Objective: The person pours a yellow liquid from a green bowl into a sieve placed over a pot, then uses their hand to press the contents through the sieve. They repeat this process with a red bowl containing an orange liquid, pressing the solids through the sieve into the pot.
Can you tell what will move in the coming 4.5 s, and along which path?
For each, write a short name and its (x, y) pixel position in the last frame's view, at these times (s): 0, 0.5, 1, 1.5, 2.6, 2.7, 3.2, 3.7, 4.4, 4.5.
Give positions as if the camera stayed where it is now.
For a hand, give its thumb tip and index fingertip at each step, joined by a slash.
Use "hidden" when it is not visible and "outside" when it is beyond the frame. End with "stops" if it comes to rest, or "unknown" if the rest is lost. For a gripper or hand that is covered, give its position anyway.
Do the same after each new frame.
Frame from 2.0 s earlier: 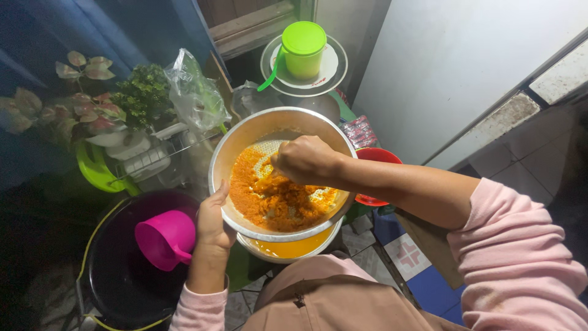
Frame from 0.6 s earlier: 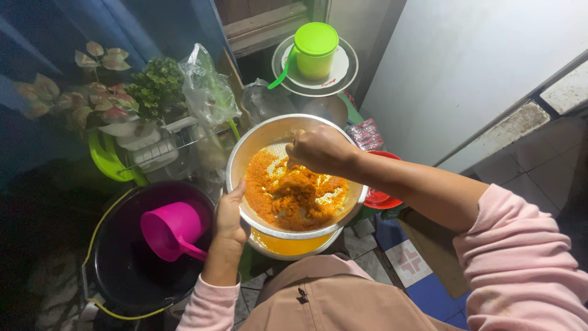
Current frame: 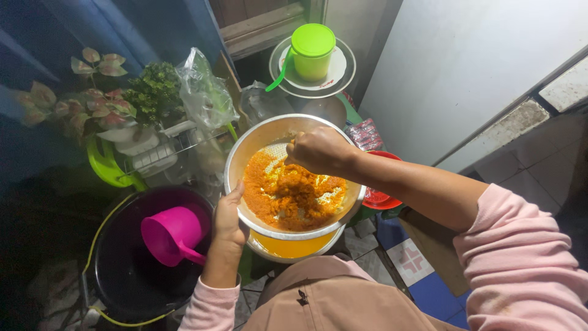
round metal sieve: (295, 177) (295, 176) (300, 178) (294, 180) (288, 187) (289, 189) (286, 196) stops
orange pulp: (293, 191) (293, 191) (292, 189) (293, 191) (289, 195) (290, 197) (288, 202) stops
left hand: (240, 181)/(252, 173) (239, 181)/(252, 174) (244, 182)/(255, 175) (241, 185)/(253, 178) (237, 195)/(251, 187) (239, 198)/(253, 190) (241, 207)/(252, 199) stops
right hand: (292, 160)/(304, 152) (299, 153)/(290, 140) (266, 192)/(256, 178) (306, 191)/(290, 176) (284, 189)/(281, 186) (290, 196)/(281, 189) (291, 182)/(294, 181) (289, 185)/(295, 183) (295, 178)/(298, 179) (294, 178)/(298, 179)

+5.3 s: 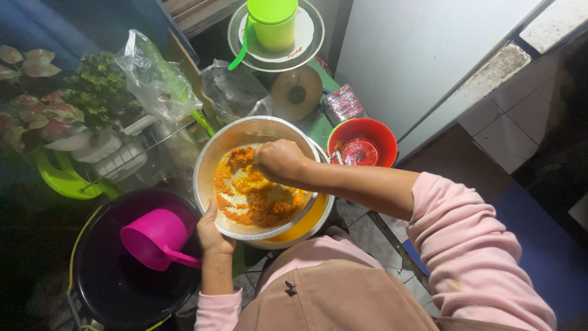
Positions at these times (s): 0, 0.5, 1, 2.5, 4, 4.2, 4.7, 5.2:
round metal sieve: (258, 177) (249, 163) (248, 157) (257, 154) (259, 160) (263, 163) (265, 172) (264, 173)
orange pulp: (258, 188) (251, 176) (245, 171) (249, 163) (251, 163) (257, 164) (257, 172) (253, 175)
left hand: (211, 199)/(223, 187) (199, 195)/(212, 181) (190, 188)/(208, 172) (202, 182)/(216, 173) (241, 193)/(236, 184) (242, 190)/(241, 181) (240, 198)/(243, 190) (238, 198)/(243, 191)
right hand: (259, 165)/(269, 164) (264, 150)/(251, 140) (255, 138)/(249, 135) (268, 195)/(258, 194) (285, 187)/(273, 172) (278, 197)/(279, 193) (253, 169)/(253, 174) (256, 179)/(261, 163)

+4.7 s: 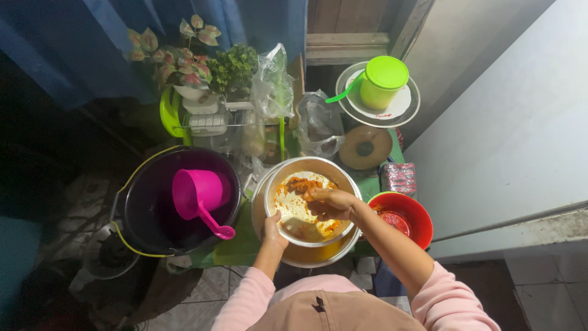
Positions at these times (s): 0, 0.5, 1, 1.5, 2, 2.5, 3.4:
round metal sieve: (311, 201) (310, 201) (308, 190) (311, 195) (311, 194) (308, 191) (413, 217)
orange pulp: (311, 197) (308, 197) (307, 189) (308, 192) (309, 191) (308, 188) (412, 217)
left hand: (280, 209)/(284, 204) (278, 209)/(283, 206) (274, 195)/(278, 189) (272, 193)/(279, 191) (270, 192)/(279, 191) (266, 194)/(279, 190) (328, 183)/(331, 182)
right hand: (311, 193)/(307, 197) (309, 203)/(320, 192) (312, 191)/(327, 188) (318, 191)/(321, 195) (312, 196)/(315, 200) (320, 199)/(316, 190) (439, 240)/(439, 247)

